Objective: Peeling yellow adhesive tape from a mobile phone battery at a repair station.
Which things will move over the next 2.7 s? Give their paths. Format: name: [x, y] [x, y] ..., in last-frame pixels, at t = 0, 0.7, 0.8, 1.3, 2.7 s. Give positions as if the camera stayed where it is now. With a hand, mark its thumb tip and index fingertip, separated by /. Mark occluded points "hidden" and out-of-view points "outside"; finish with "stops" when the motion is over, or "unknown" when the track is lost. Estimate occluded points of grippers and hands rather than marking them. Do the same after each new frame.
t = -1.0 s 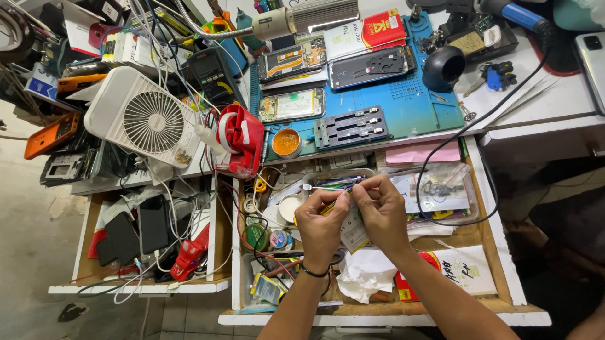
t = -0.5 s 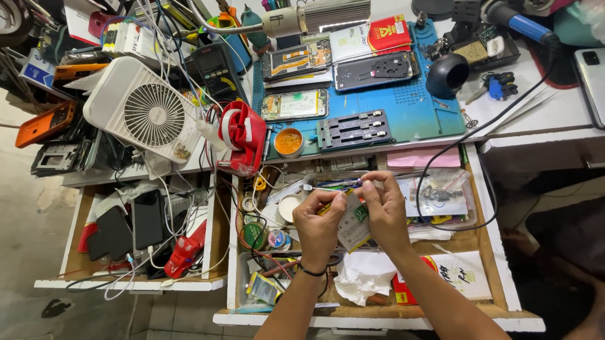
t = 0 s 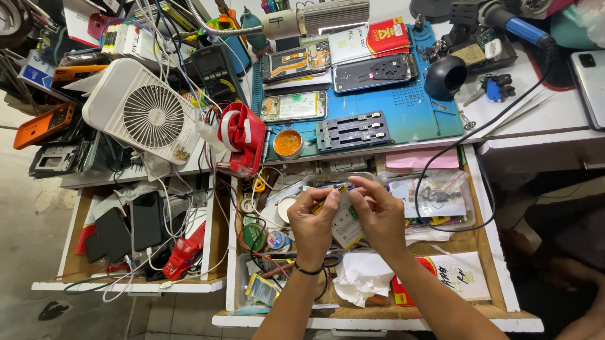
silver phone battery with yellow tape: [345, 219] [348, 218] [345, 216] [343, 211] [357, 192]
left hand: [336, 193]/[336, 190] [342, 190]/[340, 189] [338, 186]/[337, 187] [336, 183]/[337, 185] [355, 190]/[355, 179]
right hand: [353, 194]/[349, 182] [353, 195]/[348, 192] [353, 197]/[359, 177] [349, 199]/[344, 181] [373, 181]/[371, 164]

